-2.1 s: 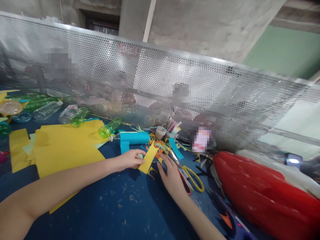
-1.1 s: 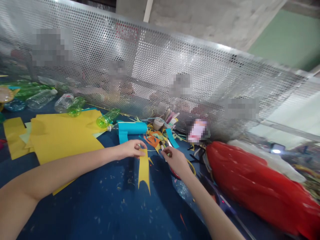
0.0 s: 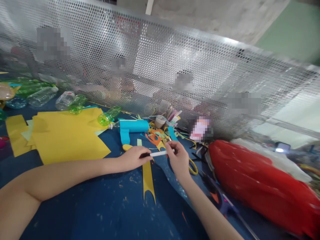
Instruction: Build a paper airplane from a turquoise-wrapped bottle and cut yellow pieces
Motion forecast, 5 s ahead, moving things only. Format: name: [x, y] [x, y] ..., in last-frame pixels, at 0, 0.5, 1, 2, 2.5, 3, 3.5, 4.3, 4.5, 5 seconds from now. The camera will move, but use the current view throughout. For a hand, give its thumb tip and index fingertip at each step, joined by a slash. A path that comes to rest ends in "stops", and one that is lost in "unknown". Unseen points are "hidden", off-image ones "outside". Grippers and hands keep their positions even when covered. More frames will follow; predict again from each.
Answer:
yellow paper strip with forked end: [148, 180] [148, 180] [148, 180] [148, 181] [148, 176] [149, 177] [149, 177] [149, 178] [149, 177] [153, 173]
white marker pen: [158, 153] [164, 156] [161, 159] [167, 156] [161, 159] [159, 160] [159, 160] [163, 160] [164, 160] [168, 156]
left hand: [153, 158]/[152, 156] [152, 160]/[152, 162] [151, 160]/[150, 164] [154, 177]/[150, 175] [154, 191]/[151, 174] [154, 190]/[150, 172] [154, 190]/[151, 171] [154, 190]/[151, 171] [154, 189]/[151, 171] [149, 167]/[152, 161]
right hand: [166, 143]/[167, 145] [155, 151]/[158, 157] [152, 153]/[156, 157] [164, 148]/[164, 156] [154, 152]/[160, 159] [152, 153]/[159, 160] [152, 153]/[158, 160] [159, 153]/[165, 160] [159, 154]/[166, 160] [166, 146]/[167, 156]

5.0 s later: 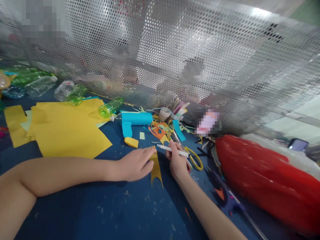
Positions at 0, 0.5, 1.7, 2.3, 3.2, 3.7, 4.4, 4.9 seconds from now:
white marker pen: [173, 151] [170, 149] [166, 150] [167, 151] [181, 140] [177, 136] [189, 135] [177, 138]
black marker cap: hidden [146, 146] [149, 148] [149, 152] hidden hidden hidden [160, 127]
left hand: [152, 162]/[156, 155] [145, 149]/[151, 143] [144, 146]/[151, 143] [144, 154]/[150, 146] [149, 155]/[153, 148] [152, 148]/[155, 147] [172, 122]/[170, 118] [159, 128]/[163, 127]
right hand: [171, 140]/[171, 151] [169, 141]/[173, 151] [169, 141]/[168, 150] [170, 140]/[170, 150] [189, 134]/[186, 142] [180, 136]/[180, 135] [188, 137]/[187, 133] [177, 139]/[174, 137]

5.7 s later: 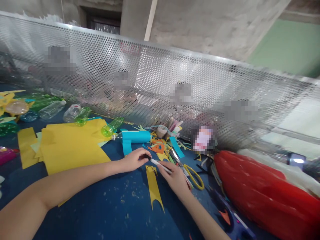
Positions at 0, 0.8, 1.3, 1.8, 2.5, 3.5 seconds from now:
yellow paper strip with forked end: [154, 187] [154, 187] [154, 187] [154, 187] [154, 186] [151, 181]
white marker pen: [161, 165] [149, 175] [188, 151] [184, 159] stops
black marker cap: [147, 157] [139, 170] hidden hidden hidden hidden
scissors with red and yellow handles: [183, 169] [183, 169] [183, 169] [183, 169] [179, 169] [166, 163]
left hand: [148, 159]/[151, 157] [147, 149]/[150, 163] [153, 157]/[144, 166] [154, 162]/[148, 176] [156, 188]/[154, 171] [152, 185]/[158, 165]
right hand: [159, 165]/[156, 164] [149, 174]/[143, 172] [189, 155]/[188, 149] [191, 163]/[187, 159] [180, 173]/[186, 177] [158, 165]/[164, 164]

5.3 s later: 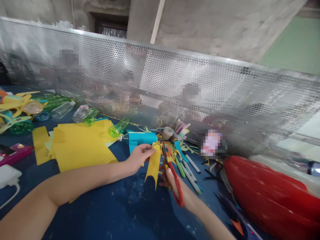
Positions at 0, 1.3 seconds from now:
right hand: [165, 168]/[158, 169] [163, 169]/[164, 181]

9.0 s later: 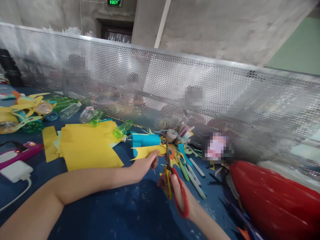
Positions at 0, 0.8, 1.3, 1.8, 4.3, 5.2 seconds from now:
yellow paper strip with forked end: [149, 152] [149, 150] [148, 146] [147, 144] [158, 154] [159, 159]
scissors with red and yellow handles: [171, 171] [171, 171] [171, 171] [169, 171] [184, 166] [186, 166]
left hand: [157, 148]/[155, 164] [158, 149]/[153, 164] [156, 149]/[155, 159] [155, 148]/[152, 158] [167, 165]/[162, 172] [160, 154]/[157, 152]
right hand: [170, 172]/[163, 183] [171, 169]/[169, 185] [170, 170]/[170, 186] [169, 171]/[169, 186] [164, 170]/[175, 173] [168, 168]/[177, 170]

